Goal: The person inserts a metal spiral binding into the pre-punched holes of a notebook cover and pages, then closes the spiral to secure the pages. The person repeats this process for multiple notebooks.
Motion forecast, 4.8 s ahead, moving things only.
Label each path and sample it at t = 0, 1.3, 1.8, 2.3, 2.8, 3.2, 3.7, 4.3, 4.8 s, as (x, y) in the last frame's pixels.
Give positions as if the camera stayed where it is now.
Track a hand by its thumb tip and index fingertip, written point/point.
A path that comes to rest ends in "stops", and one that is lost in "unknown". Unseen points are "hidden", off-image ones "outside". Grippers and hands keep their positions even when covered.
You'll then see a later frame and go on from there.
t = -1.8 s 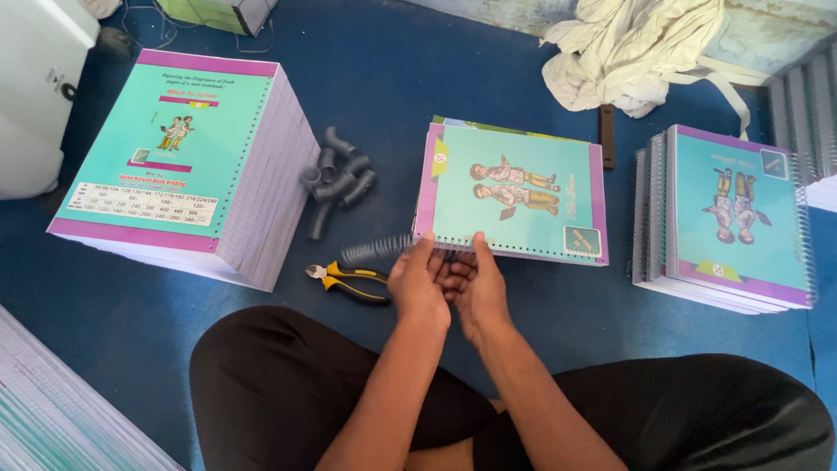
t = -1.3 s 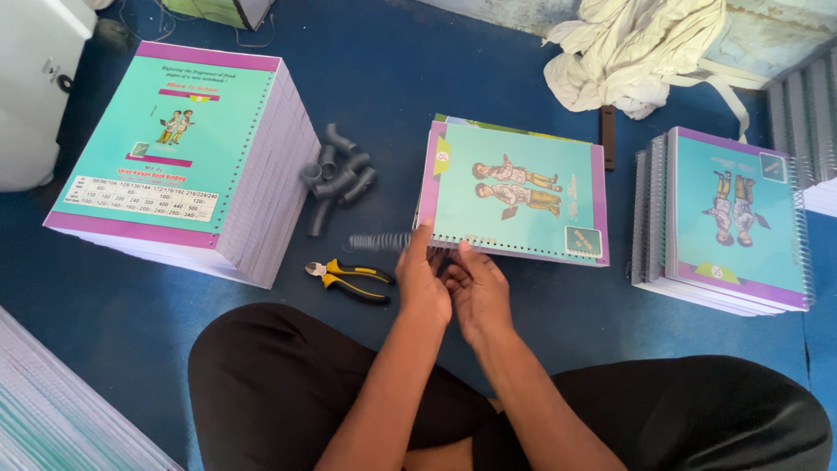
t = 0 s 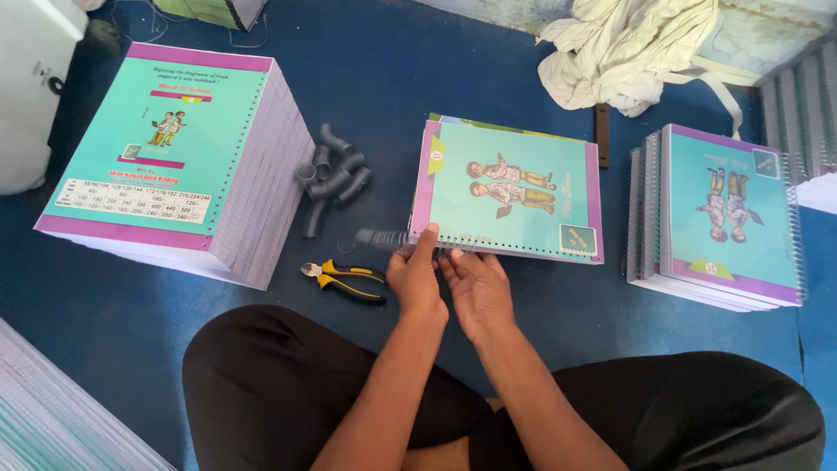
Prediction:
right hand: (459, 252)/(463, 233) (458, 247)/(463, 235) (466, 235)/(455, 245) (474, 232)/(454, 251) (484, 232)/(455, 251) (456, 249)/(463, 233) (488, 228)/(466, 247) (467, 240)/(467, 246) (456, 252)/(459, 235)

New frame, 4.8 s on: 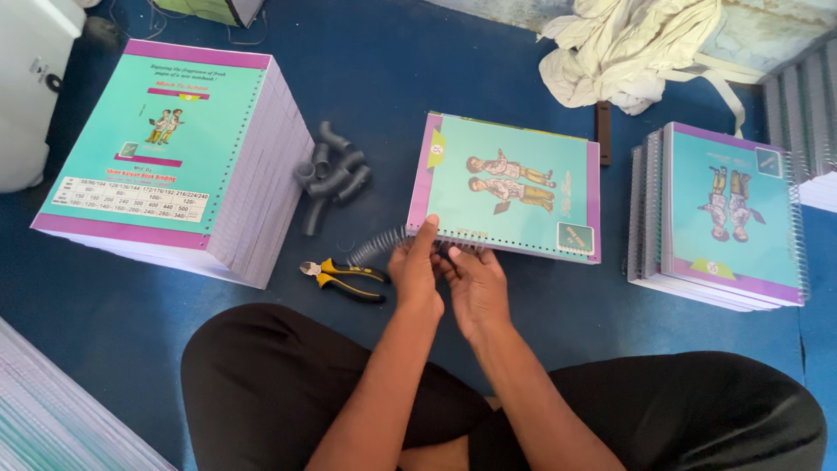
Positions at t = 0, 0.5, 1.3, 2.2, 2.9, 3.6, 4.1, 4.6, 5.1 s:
grey spiral binding coil: (405, 235) (406, 234) (410, 233) (413, 233) (411, 234) (411, 235) (413, 236) (428, 237) (416, 236)
right hand: (456, 251)/(459, 233) (473, 231)/(464, 251) (488, 230)/(463, 246) (481, 226)/(463, 243) (473, 230)/(460, 245) (466, 238)/(466, 242) (490, 237)/(469, 240) (499, 238)/(466, 247) (463, 244)/(461, 232)

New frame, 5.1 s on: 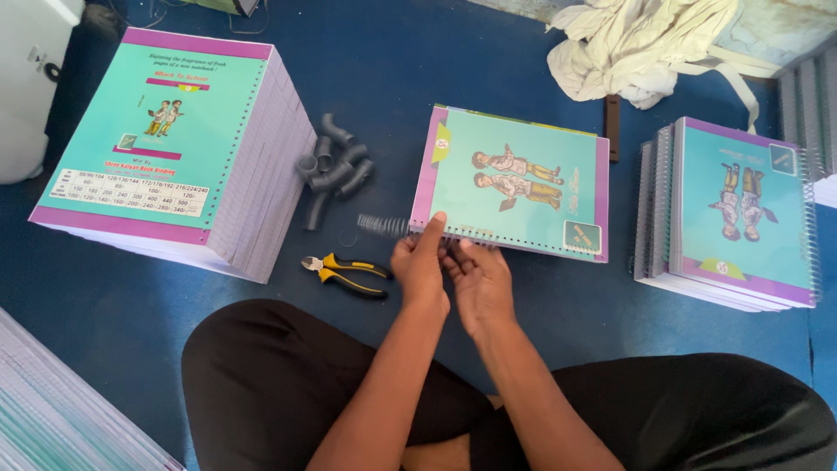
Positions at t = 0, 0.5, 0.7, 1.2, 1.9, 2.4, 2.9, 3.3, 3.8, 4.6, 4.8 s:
grey spiral binding coil: (418, 232) (423, 232) (420, 230) (429, 236) (416, 232) (439, 235) (437, 234) (436, 234) (443, 235) stops
left hand: (438, 215)/(427, 233) (428, 231)/(427, 224) (436, 228)/(426, 228) (421, 217)/(430, 218) (434, 215)/(435, 226) (432, 226)/(433, 228) (429, 212)/(434, 221) (426, 226)/(430, 221) (438, 225)/(432, 225) (440, 228)/(446, 229) (433, 233)/(438, 231)
right hand: (467, 241)/(465, 229) (477, 226)/(467, 244) (480, 230)/(466, 237) (468, 238)/(468, 232) (468, 242)/(475, 234) (488, 225)/(466, 242) (512, 237)/(480, 238) (512, 234)/(483, 237) (510, 224)/(480, 247) (508, 234)/(486, 238) (503, 229)/(480, 245)

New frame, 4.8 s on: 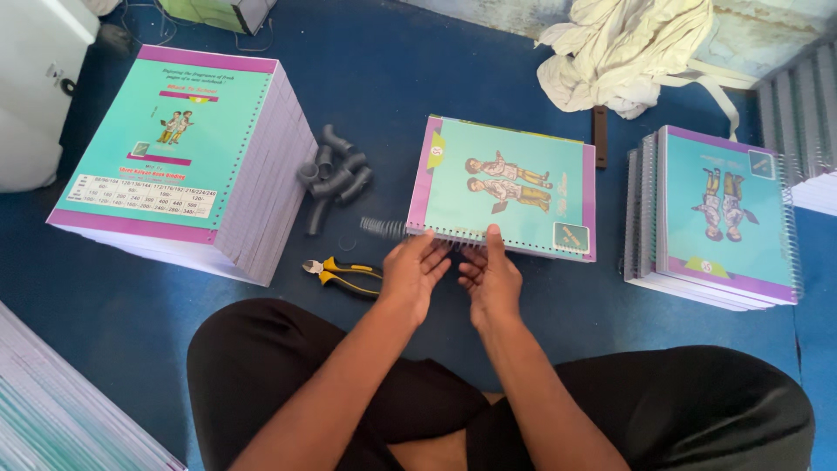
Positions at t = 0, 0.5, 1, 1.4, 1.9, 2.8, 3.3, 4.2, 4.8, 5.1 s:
left hand: (427, 234)/(432, 233) (432, 221)/(424, 237) (427, 228)/(432, 225) (432, 215)/(429, 233) (421, 225)/(425, 225) (416, 216)/(430, 225) (425, 218)/(420, 235) (426, 232)/(423, 231) (415, 221)/(425, 221) (427, 227)/(426, 234)
right hand: (494, 230)/(473, 245) (468, 246)/(474, 229) (488, 225)/(471, 238) (463, 245)/(473, 231) (476, 226)/(465, 241) (463, 238)/(465, 237) (485, 230)/(470, 233) (503, 230)/(478, 245) (474, 232)/(471, 237) (484, 227)/(466, 231)

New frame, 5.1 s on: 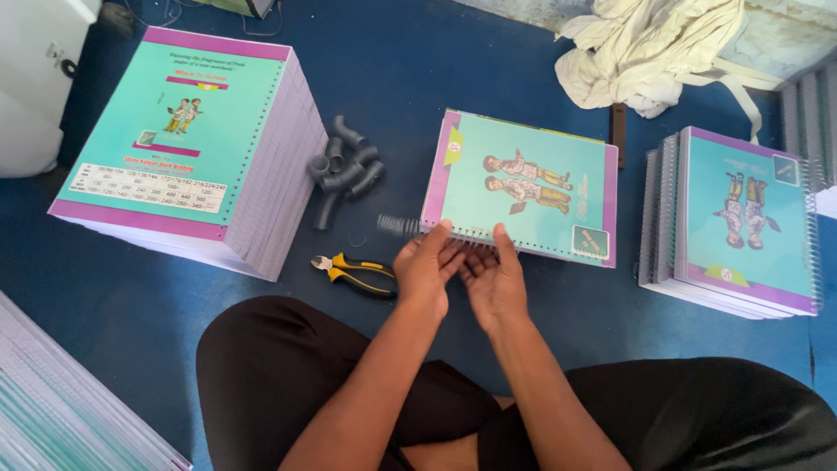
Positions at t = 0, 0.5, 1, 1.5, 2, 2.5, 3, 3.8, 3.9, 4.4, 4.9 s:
left hand: (443, 228)/(441, 235) (443, 228)/(441, 225) (445, 217)/(439, 234) (439, 236)/(435, 228) (437, 220)/(439, 235) (441, 219)/(436, 238) (438, 217)/(441, 227) (439, 230)/(441, 227) (436, 232)/(439, 227) (446, 218)/(439, 239) (468, 235)/(458, 229)
right hand: (502, 230)/(483, 233) (489, 231)/(480, 239) (483, 249)/(490, 234) (497, 234)/(479, 239) (492, 238)/(486, 244) (509, 236)/(486, 245) (529, 242)/(500, 247) (530, 236)/(502, 246) (531, 233)/(502, 246) (493, 244)/(500, 230) (509, 229)/(487, 235)

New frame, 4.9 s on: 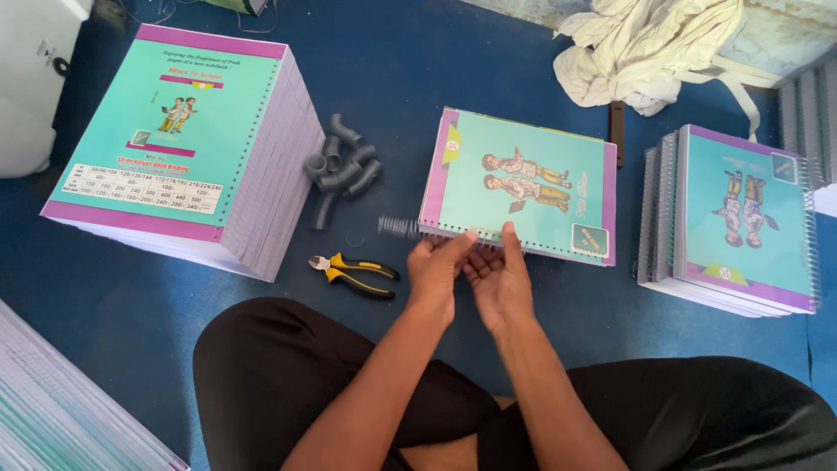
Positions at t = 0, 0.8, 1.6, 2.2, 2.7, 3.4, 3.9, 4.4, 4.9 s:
left hand: (469, 237)/(459, 230) (441, 226)/(436, 234) (447, 222)/(447, 230) (460, 234)/(458, 228) (461, 226)/(456, 233) (458, 225)/(455, 232) (456, 226)/(455, 234) stops
right hand: (511, 230)/(489, 235) (503, 233)/(487, 235) (503, 237)/(491, 234) (504, 229)/(490, 243) (535, 240)/(510, 247) (535, 241)/(509, 246) (537, 244)/(512, 248) (538, 244)/(508, 246) (539, 240)/(503, 253)

